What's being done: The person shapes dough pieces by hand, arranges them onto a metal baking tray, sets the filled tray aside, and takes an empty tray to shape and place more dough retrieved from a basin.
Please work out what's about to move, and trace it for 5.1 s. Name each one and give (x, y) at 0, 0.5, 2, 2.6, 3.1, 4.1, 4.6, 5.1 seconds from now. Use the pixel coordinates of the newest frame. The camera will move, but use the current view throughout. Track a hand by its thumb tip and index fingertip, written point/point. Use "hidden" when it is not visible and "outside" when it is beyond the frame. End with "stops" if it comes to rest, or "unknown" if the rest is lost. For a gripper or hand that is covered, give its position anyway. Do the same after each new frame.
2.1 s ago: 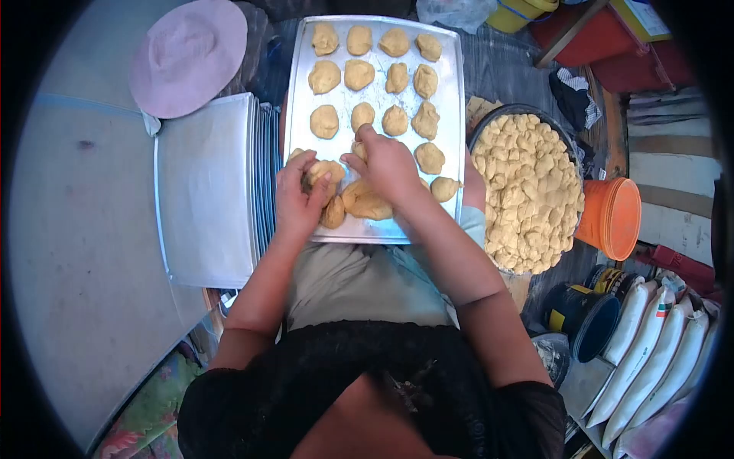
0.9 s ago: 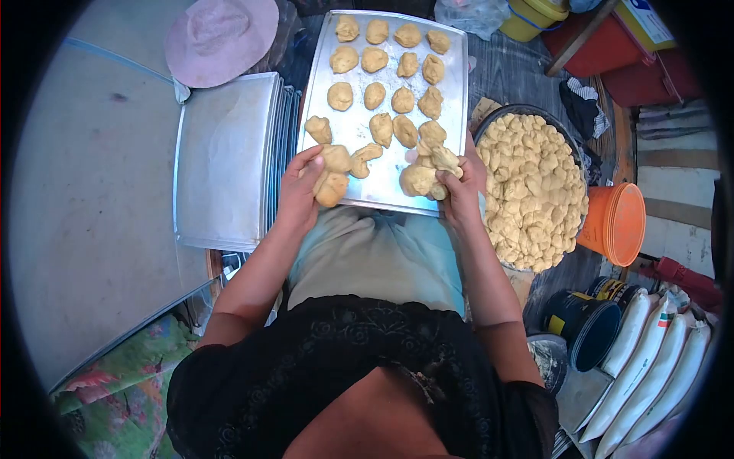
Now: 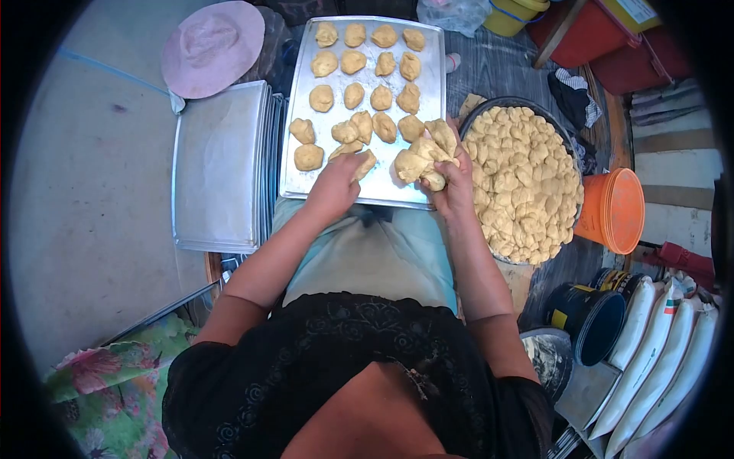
left hand: (357, 179)/(363, 157) (362, 136)/(364, 126) (327, 167)/(328, 145) (314, 164)/(310, 146) (334, 174)/(341, 159) (348, 181)/(351, 164) (315, 113)/(311, 101) (350, 71)/(349, 58)
right hand: (436, 160)/(443, 147) (437, 166)/(440, 141) (386, 140)/(391, 129) (383, 175)/(380, 159) (380, 144)/(382, 119) (403, 124)/(416, 107) (401, 74)/(411, 54) (383, 77)/(384, 56)

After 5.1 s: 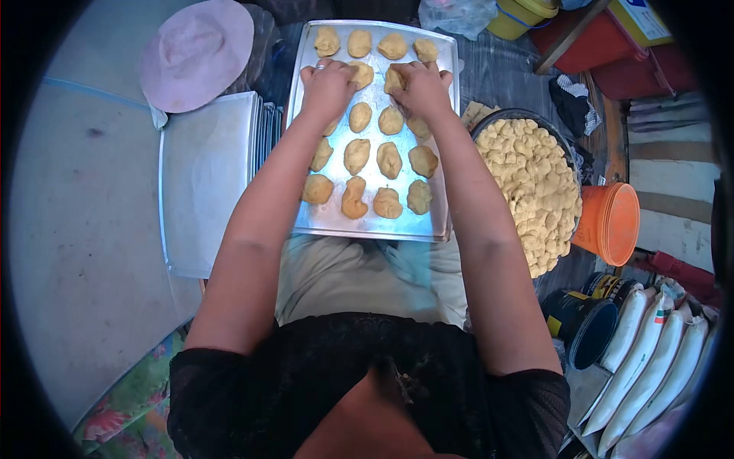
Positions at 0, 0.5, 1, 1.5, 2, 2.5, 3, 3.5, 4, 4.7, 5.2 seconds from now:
metal baking tray: (206, 181) (206, 181) (206, 181) (206, 181) (206, 181) (214, 192) (217, 196) (222, 195) (213, 222) (314, 132) (371, 124)
metal baking tray: (373, 129) (373, 129) (373, 129) (373, 129) (363, 131) (357, 147) (364, 145) (364, 145) (364, 145) hidden hidden
left hand: (355, 87)/(354, 72) (364, 124)/(358, 108) (354, 217)/(359, 196) (316, 126)/(303, 108) (281, 152)/(262, 137) (260, 248)/(248, 230) (215, 257)/(187, 262) (230, 275)/(231, 273) (204, 304)/(207, 285) (225, 285)/(252, 237) (284, 176)/(276, 163)
right hand: (392, 95)/(393, 70) (389, 138)/(391, 114) (379, 224)/(376, 206) (378, 183)/(378, 159) (377, 203)/(370, 188) (301, 241)/(287, 227) (270, 274)/(261, 252) (273, 272)/(264, 256) (317, 219)/(303, 202) (418, 161)/(412, 135) (448, 148)/(457, 138)

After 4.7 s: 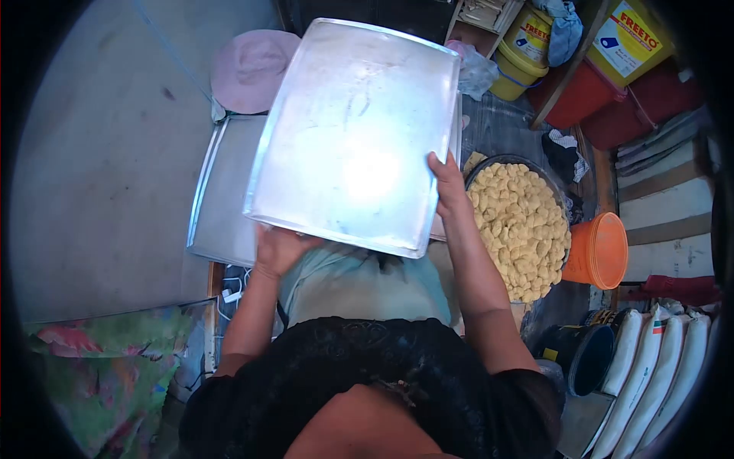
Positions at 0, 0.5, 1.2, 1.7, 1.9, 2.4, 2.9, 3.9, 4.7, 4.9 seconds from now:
metal baking tray: (356, 138) (393, 151) (395, 151) (401, 141) stops
heap of dough pieces: hidden hidden hidden hidden hidden (521, 223) (522, 221) (550, 178) (400, 166) (396, 167)
left hand: (269, 221)/(297, 197) (324, 172)/(318, 163) (327, 173)/(322, 158) (496, 231)/(509, 208) (493, 249)/(518, 219) (517, 227)/(521, 209) (523, 226)/(523, 204) (546, 179)/(558, 161) (414, 162)/(411, 133) (416, 160)/(409, 137)
right hand: (429, 154)/(426, 142) (451, 166)/(458, 163) (402, 139)/(420, 115) (483, 240)/(500, 223) (495, 249)/(515, 225) (514, 228)/(529, 213) (520, 213)/(534, 211) (553, 187)/(565, 169) (472, 133)/(476, 127) (459, 154)/(460, 151)

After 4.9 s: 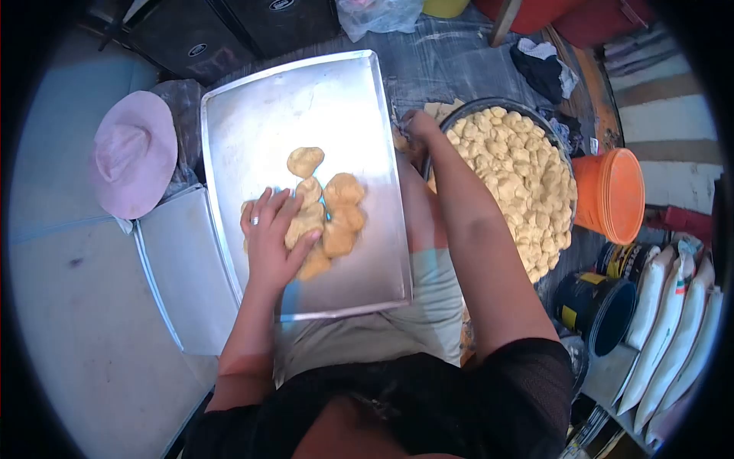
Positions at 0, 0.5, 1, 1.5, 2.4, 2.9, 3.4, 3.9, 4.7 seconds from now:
dough piece: hidden (229, 213) (220, 146) (220, 153) (186, 187) stops
dough piece: hidden hidden (416, 71) (415, 104) (243, 169) (238, 182) (224, 198) (253, 149) (230, 183)
left hand: (320, 236)/(299, 199) (219, 207)/(221, 198) (237, 161)/(228, 135) (238, 171)/(237, 146) (241, 185)/(227, 161) (188, 187)/(192, 183) (208, 215)/(198, 199) (161, 186)/(163, 186) (206, 193)/(203, 184)
right hand: (404, 128)/(404, 122) (396, 107)/(391, 104) (404, 77)/(410, 49) (415, 100)/(413, 83) (252, 165)/(238, 140) (240, 176)/(225, 158) (231, 188)/(219, 168) (255, 145)/(244, 129) (239, 171)/(225, 155)

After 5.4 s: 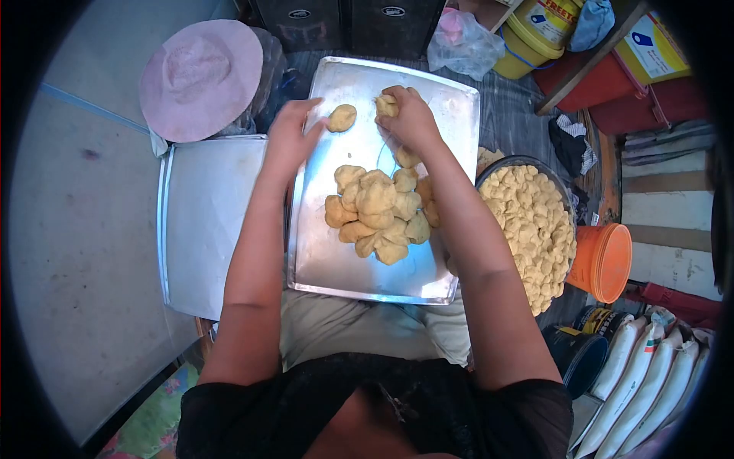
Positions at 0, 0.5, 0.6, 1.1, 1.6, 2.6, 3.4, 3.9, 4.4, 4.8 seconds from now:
dough piece: (407, 156) (408, 155) (412, 144) (408, 87) (417, 90) stops
dough piece: (342, 118) (341, 76) (340, 77) (340, 80) (340, 80) (340, 80) (340, 80) (340, 80) (340, 80) (349, 80)
dough piece: (387, 107) (377, 80) (377, 80) (384, 82) (374, 80) (381, 84) stops
dough piece: hidden (469, 256) (469, 256) (469, 256) (481, 246) (453, 100) stops
dough piece: hidden hidden hidden (345, 178) (345, 178) (345, 178) (335, 183) (339, 118) (343, 117) (349, 116)
dough piece: hidden (404, 180) (404, 180) (404, 180) (404, 180) (404, 180) (404, 148) (372, 122) stops
dough piece: hidden hidden hidden hidden hidden hidden hidden (391, 158) (410, 127) (410, 127)
dough piece: hidden hidden hidden hidden hidden hidden hidden (379, 196) (376, 191) (444, 132)
left hand: (321, 120)/(318, 98) (341, 83)/(337, 69) (360, 82)/(358, 67) (383, 88)/(381, 78) (413, 102)/(418, 88) (381, 98)/(378, 73) (339, 178)/(338, 165) (336, 118)/(337, 104) (372, 129)/(377, 122) (347, 84)/(350, 70)
right hand: (380, 114)/(387, 94) (403, 160)/(390, 136) (407, 153)/(400, 130) (489, 210)/(488, 199) (481, 252)/(478, 242) (443, 138)/(453, 116) (402, 151)/(402, 137) (389, 149)/(391, 147) (375, 188)/(374, 174) (440, 139)/(448, 126)

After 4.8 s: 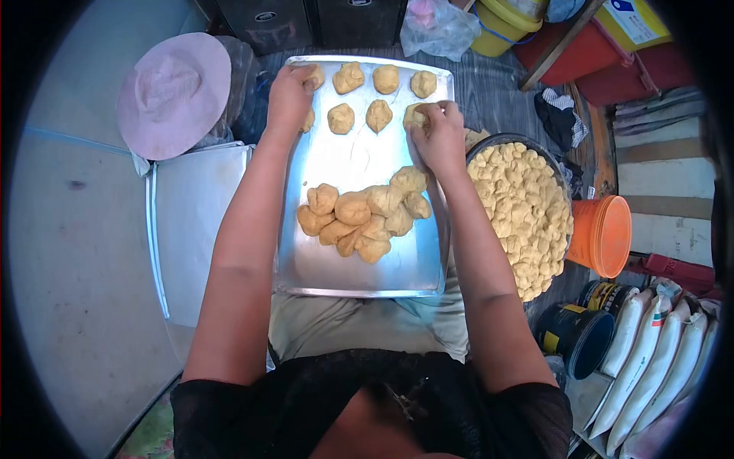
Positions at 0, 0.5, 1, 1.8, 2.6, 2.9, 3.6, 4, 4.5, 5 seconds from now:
dough piece: (322, 199) (322, 199) (322, 199) (322, 199) (322, 199) (322, 199) (308, 191) (299, 184) (299, 184) (303, 169)
dough piece: (408, 180) (408, 180) (408, 180) (408, 180) (398, 182) (394, 185) (389, 167) (340, 165) stops
dough piece: (352, 208) (352, 208) (352, 208) (352, 208) (352, 208) (352, 208) (352, 208) (349, 212) (381, 160) (381, 165)
left hand: (311, 81)/(313, 67) (347, 95)/(341, 82) (354, 119)/(347, 105) (349, 130)/(349, 110) (332, 131)/(329, 114) (347, 130)/(343, 109) (308, 188)/(306, 180) (308, 134)/(296, 113) (301, 161)/(295, 137) (316, 173)/(299, 149)
right hand: (412, 125)/(420, 111) (376, 85)/(387, 60) (412, 93)/(420, 73) (411, 126)/(417, 106) (390, 199)/(394, 180) (377, 131)/(385, 102) (383, 182)/(386, 156) (341, 222)/(348, 192) (377, 175)/(389, 158) (366, 214)/(370, 191)

